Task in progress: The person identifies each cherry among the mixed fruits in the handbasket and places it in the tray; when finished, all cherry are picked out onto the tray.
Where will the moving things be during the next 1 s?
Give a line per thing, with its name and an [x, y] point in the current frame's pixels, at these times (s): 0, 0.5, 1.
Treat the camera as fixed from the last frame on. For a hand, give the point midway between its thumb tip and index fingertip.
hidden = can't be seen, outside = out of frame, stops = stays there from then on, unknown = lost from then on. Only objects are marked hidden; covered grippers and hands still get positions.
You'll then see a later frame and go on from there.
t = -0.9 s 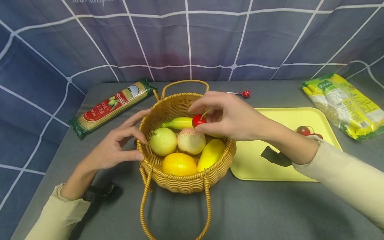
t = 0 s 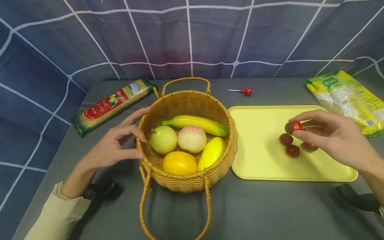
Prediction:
bright red cherry with stem: [296, 127] [304, 138] [300, 140]
right hand: [294, 130] [303, 141] [299, 144]

